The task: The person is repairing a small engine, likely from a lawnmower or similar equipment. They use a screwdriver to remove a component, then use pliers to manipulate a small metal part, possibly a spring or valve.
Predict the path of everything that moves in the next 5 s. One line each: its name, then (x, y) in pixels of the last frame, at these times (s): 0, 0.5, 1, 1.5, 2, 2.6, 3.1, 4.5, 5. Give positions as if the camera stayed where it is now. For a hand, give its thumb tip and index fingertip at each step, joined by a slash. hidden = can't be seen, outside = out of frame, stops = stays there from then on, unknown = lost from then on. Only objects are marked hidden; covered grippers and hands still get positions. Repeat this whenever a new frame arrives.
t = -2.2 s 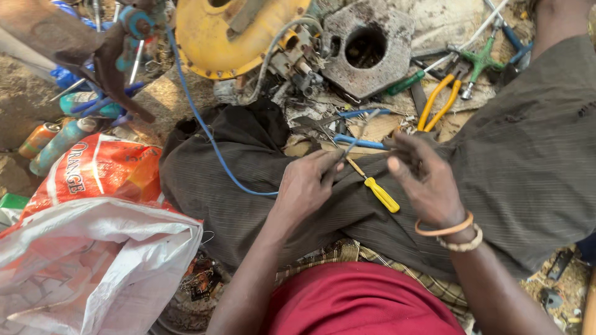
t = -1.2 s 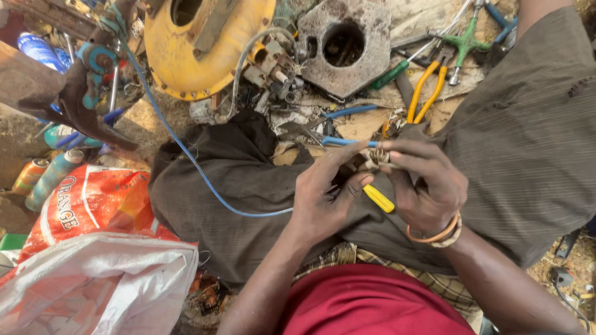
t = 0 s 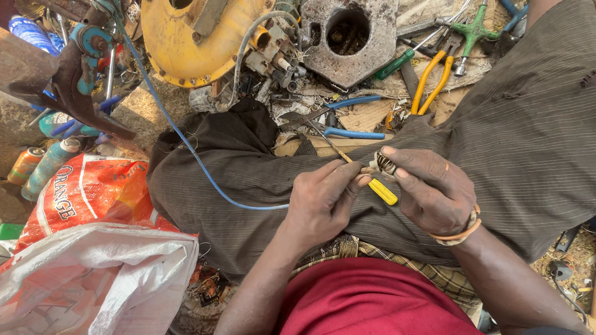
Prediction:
small metal part with coil spring: (383, 164) (371, 172) (370, 180) (371, 176) (355, 184) (349, 170) (332, 164) (355, 194) (353, 205)
blue wire: (189, 149) (177, 157) (179, 154) (176, 154) (181, 153) (184, 157) (192, 154) (183, 157) (185, 165)
left hand: (362, 180)/(361, 163) (360, 186)/(366, 151) (349, 192)/(365, 162) (367, 191)/(366, 161) (343, 186)/(348, 168) (353, 183)/(348, 154) (328, 170)/(341, 154) (357, 209)/(349, 176) (350, 215)/(331, 190)
right hand: (391, 170)/(397, 166) (385, 180)/(376, 188) (389, 196)/(387, 183) (379, 182)/(372, 160) (364, 178)/(359, 168) (364, 168)/(361, 152) (349, 184)/(354, 172) (366, 185)/(364, 194) (382, 208)/(353, 184)

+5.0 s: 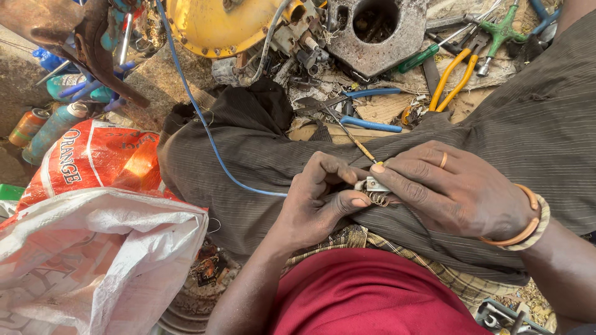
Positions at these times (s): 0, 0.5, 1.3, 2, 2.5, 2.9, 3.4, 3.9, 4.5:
small metal part with coil spring: (374, 190) (372, 187) (359, 184) (358, 201) (374, 225) (359, 235) (328, 184) (329, 154) (334, 158)
blue wire: (208, 133) (205, 133) (209, 130) (213, 139) (225, 138) (214, 121) (207, 95) (241, 69) (249, 115)
left hand: (372, 200)/(353, 174) (381, 205)/(366, 166) (368, 195)/(357, 146) (366, 221)/(368, 191) (359, 238)/(377, 224) (350, 244)/(360, 225) (338, 197)/(333, 176) (327, 171)/(330, 146) (323, 167)/(318, 142)
right hand: (402, 196)/(379, 168) (384, 183)/(382, 169) (371, 187)/(369, 171) (412, 118)/(402, 111) (383, 134)/(382, 123) outside (345, 149)/(324, 124) (372, 159)/(364, 143) (392, 163)/(372, 135)

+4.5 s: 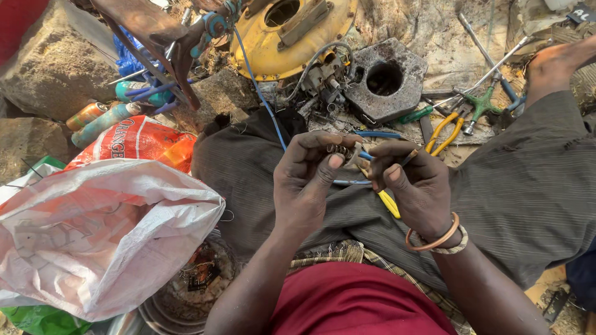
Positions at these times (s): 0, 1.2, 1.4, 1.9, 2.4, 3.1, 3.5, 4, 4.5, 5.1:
small metal part with coil spring: (346, 154) (329, 165) (310, 179) (365, 167) (367, 144) (370, 119) (368, 123) (369, 118) (369, 105) (366, 111)
yellow-handled pliers: (448, 128) (448, 128) (448, 128) (448, 128) (448, 128) (448, 128) (444, 143) (476, 118) (397, 146) (394, 160)
blue wire: (277, 130) (275, 135) (268, 136) (256, 113) (264, 106) stops
left hand: (338, 159)/(336, 140) (333, 177)/(327, 159) (313, 185)/(311, 176) (365, 172)/(374, 165) (356, 135)/(354, 130) (362, 119)/(372, 116) (364, 125)/(370, 117) (367, 126)/(366, 105) (367, 115)/(363, 90) (363, 116)/(365, 101)
right hand: (391, 170)/(376, 150) (358, 183)/(352, 170) (355, 201)/(350, 186) (370, 201)/(364, 191) (411, 189)/(409, 181) (361, 185)/(365, 177) (430, 140)/(464, 121) (470, 130)/(466, 107) (395, 169)/(394, 139) (387, 173)/(393, 142)

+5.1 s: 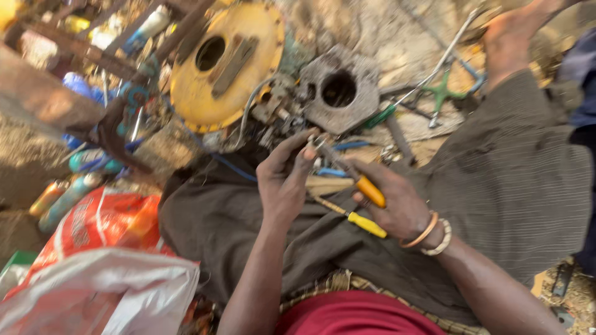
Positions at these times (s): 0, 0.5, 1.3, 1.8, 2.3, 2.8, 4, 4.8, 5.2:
small metal part with coil spring: (315, 141) (305, 145) (320, 136) (326, 139) (322, 148) (329, 158) (343, 172) (364, 174) (362, 189)
yellow-handled pliers: (359, 181) (348, 193) (365, 169) (363, 171) (365, 188) (369, 189) (363, 217) (385, 213) (395, 205)
left hand: (312, 149)/(312, 130) (292, 149)/(310, 133) (302, 140)/(320, 125) (321, 149)/(327, 129) (307, 150)/(327, 135) (313, 155)/(341, 147) (328, 143)/(354, 178) (366, 196)/(362, 160) (364, 204)/(368, 179)
right hand: (356, 195)/(355, 161) (348, 199)/(342, 208) (368, 190)/(361, 174) (364, 192)/(361, 160) (365, 202)/(355, 200) (364, 205)/(369, 170) (380, 222)/(364, 247) (399, 223)/(376, 239) (375, 213)/(372, 202)

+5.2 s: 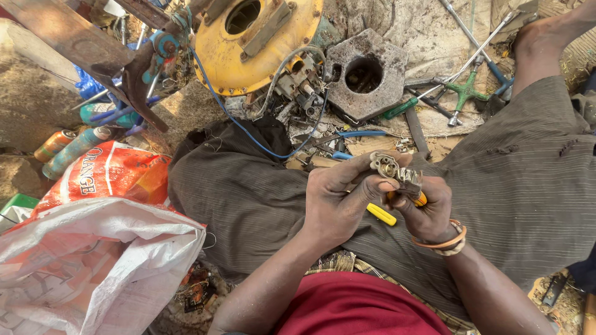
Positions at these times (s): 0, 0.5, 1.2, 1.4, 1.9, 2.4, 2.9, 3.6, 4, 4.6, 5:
small metal part with coil spring: (387, 167) (400, 187) (346, 150) (354, 158) (356, 173) (359, 167) (358, 169) (357, 172) (372, 173) (377, 168) (366, 131)
yellow-handled pliers: (412, 191) (419, 198) (404, 185) (408, 189) (425, 184) (424, 181) (384, 198) (408, 166) (411, 163) (402, 165) (406, 158)
left hand: (388, 181)/(395, 158) (389, 203)/(396, 165) (354, 172)/(342, 137) (365, 184)/(349, 150) (371, 195)/(355, 157) (375, 190)/(361, 149) (335, 126)/(358, 157) (336, 137)/(365, 165) (364, 176)/(364, 163) (380, 182)/(377, 153) (374, 150)/(366, 121)
right hand: (390, 197)/(387, 187) (394, 191)/(403, 170) (388, 200)/(379, 169) (399, 188)/(399, 158) (430, 184)/(423, 155) (433, 190)/(421, 155) (371, 208)/(371, 199) (380, 183)/(386, 167) (386, 173)/(392, 155) (390, 166)/(384, 152) (394, 162)/(385, 153)

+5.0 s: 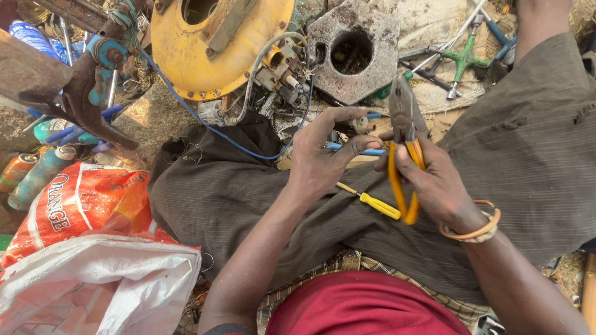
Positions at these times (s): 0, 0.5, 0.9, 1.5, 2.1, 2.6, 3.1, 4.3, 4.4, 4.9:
small metal part with coil spring: (361, 124) (356, 118) (356, 116) (357, 114) (347, 117) (344, 114) (338, 113) (348, 122) (370, 122) (358, 134)
yellow-handled pliers: (407, 145) (417, 160) (416, 164) (417, 154) (388, 146) (374, 150) (385, 141) (387, 141) (387, 143) (386, 148)
left hand: (372, 144)/(361, 112) (351, 127)/(362, 90) (339, 139)/(364, 105) (352, 126)/(351, 99) (357, 126)/(345, 104) (348, 121)/(343, 118) (348, 130)/(342, 106) (356, 126)/(353, 130) (373, 147)/(354, 116) (381, 136)/(360, 122)
right hand: (394, 152)/(383, 141) (411, 174)/(405, 148) (406, 179)/(403, 155) (407, 169)/(410, 138) (379, 162)/(388, 139) (361, 158)/(372, 159) (372, 149)/(379, 149) (374, 148)/(381, 151) (372, 150)/(379, 155) (374, 152)/(381, 156)

